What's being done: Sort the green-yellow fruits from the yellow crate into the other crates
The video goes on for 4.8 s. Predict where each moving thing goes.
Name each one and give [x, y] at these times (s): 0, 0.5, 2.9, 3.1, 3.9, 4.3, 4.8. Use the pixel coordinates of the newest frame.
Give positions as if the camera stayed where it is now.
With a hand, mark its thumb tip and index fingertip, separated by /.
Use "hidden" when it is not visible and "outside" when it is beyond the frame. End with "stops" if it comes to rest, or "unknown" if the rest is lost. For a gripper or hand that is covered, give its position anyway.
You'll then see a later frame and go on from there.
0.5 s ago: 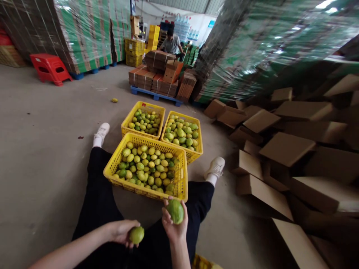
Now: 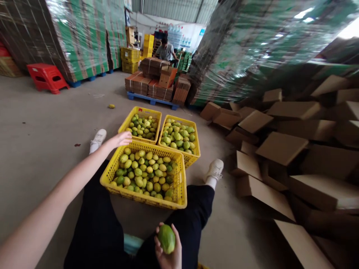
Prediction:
large green fruit: [167, 238] [152, 241] hidden hidden hidden hidden hidden
large green-yellow fruit: hidden hidden hidden [126, 170] [175, 223] [177, 230] [171, 190]
left hand: [135, 134]/[134, 138] [120, 202]/[125, 186] [130, 171]/[125, 169] [131, 162]/[132, 169] [142, 183]/[142, 180] [143, 182]/[141, 178] [132, 170]/[138, 165]
right hand: [168, 222]/[162, 223] [144, 226]/[146, 231] [166, 189]/[166, 190] [156, 192]/[157, 186] [172, 217]/[174, 219] [178, 220]/[177, 220] [179, 185]/[172, 177]

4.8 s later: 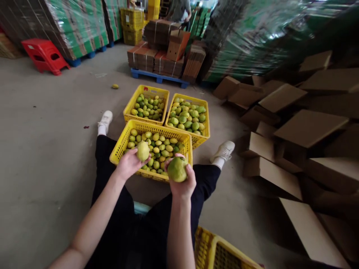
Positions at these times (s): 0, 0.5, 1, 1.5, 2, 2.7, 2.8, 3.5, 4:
large green-yellow fruit: [177, 170] [174, 182] [172, 178] [163, 178] [158, 178] [159, 173] [158, 173] [159, 174] [175, 198]
small yellow fruit: [143, 151] [154, 178] [151, 173] [138, 170] [138, 171] [139, 167] [139, 165] [141, 171] [136, 205]
left hand: [138, 151]/[144, 145] [156, 190]/[155, 173] [148, 169]/[154, 162] [136, 157]/[139, 156] [134, 156]/[139, 158] [138, 158]/[141, 153] [137, 158]/[140, 152] [140, 179]/[137, 163] [146, 196]/[145, 199]
right hand: [187, 165]/[179, 157] [180, 186]/[176, 171] [182, 171]/[177, 167] [164, 166]/[162, 164] [160, 162]/[156, 164] [163, 162]/[156, 163] [164, 161]/[156, 162] [162, 176]/[161, 165] [178, 188]/[172, 187]

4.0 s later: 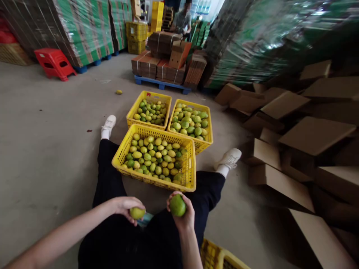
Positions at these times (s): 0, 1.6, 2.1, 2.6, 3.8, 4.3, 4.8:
large pale green fruit: hidden hidden hidden hidden [121, 169] [104, 188] [132, 172]
left hand: [148, 203]/[147, 207] [131, 188]/[133, 190] [124, 179]/[122, 179] [136, 167]/[136, 170] [122, 162]/[123, 162] [110, 179]/[106, 180] [141, 161]/[138, 171]
right hand: [182, 195]/[175, 194] [180, 161]/[181, 161] [164, 160]/[165, 160] [165, 160]/[168, 161] [175, 171]/[176, 171] [173, 166]/[174, 162] [167, 162]/[172, 152]

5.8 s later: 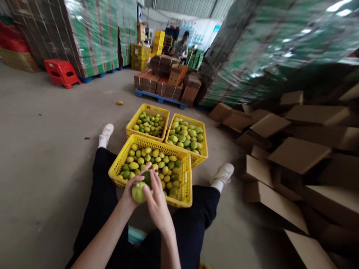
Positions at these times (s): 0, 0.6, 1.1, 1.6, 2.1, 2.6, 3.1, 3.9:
large pale green fruit: [139, 192] [158, 182] [162, 179] [160, 181] [157, 182] [162, 181] [164, 183] [170, 193]
small dark green fruit: [147, 178] [140, 168] [146, 175] [144, 176] [143, 172] [145, 173] [147, 172] [147, 181]
left hand: [143, 173]/[151, 163] [142, 171]/[138, 162] [149, 186]/[145, 168] [144, 178]/[142, 168] [140, 168]/[143, 166] [141, 169]/[144, 167] [146, 181]/[144, 164] [146, 170]/[150, 177]
right hand: [144, 186]/[149, 167] [147, 184]/[159, 175] [157, 182]/[163, 170] [156, 188]/[161, 173] [165, 179]/[161, 176] [167, 178]/[166, 173] [160, 190]/[170, 176] [180, 179]/[169, 183]

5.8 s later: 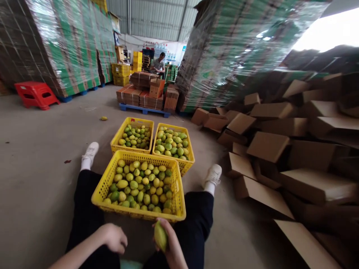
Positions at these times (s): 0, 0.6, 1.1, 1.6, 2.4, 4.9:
large pale green fruit: [160, 236] [160, 256] hidden hidden hidden hidden
left hand: [126, 251]/[129, 250] [121, 244]/[126, 239] [113, 247]/[115, 238] [115, 228]/[117, 215] [121, 204]/[121, 199] [130, 185]/[127, 186]
right hand: [162, 219]/[157, 221] [149, 244]/[154, 247] [185, 156]/[185, 157] [172, 207]/[170, 204] [170, 238]/[167, 233] [153, 189]/[156, 182]

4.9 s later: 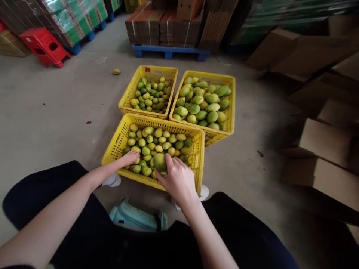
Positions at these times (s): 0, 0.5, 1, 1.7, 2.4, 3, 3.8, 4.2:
oval green fruit: [159, 161] [154, 145] [158, 128] [167, 129] [163, 128] [165, 129] [153, 119] [146, 113]
large yellow fruit: [135, 153] [139, 132] [130, 116] [141, 123] [145, 125] [135, 125] [153, 130] [172, 123]
left hand: [141, 153]/[137, 153] [133, 134]/[142, 127] [124, 118]/[134, 106] [143, 133]/[143, 113] [139, 121]/[143, 119] [132, 113]/[145, 117] [152, 123]/[158, 124] [150, 125]/[147, 103]
right hand: [159, 168]/[164, 160] [148, 150]/[157, 141] [153, 133]/[160, 127] [162, 134]/[171, 121] [158, 130]/[169, 125] [166, 122]/[171, 126] [145, 136]/[160, 124] [167, 131]/[180, 114]

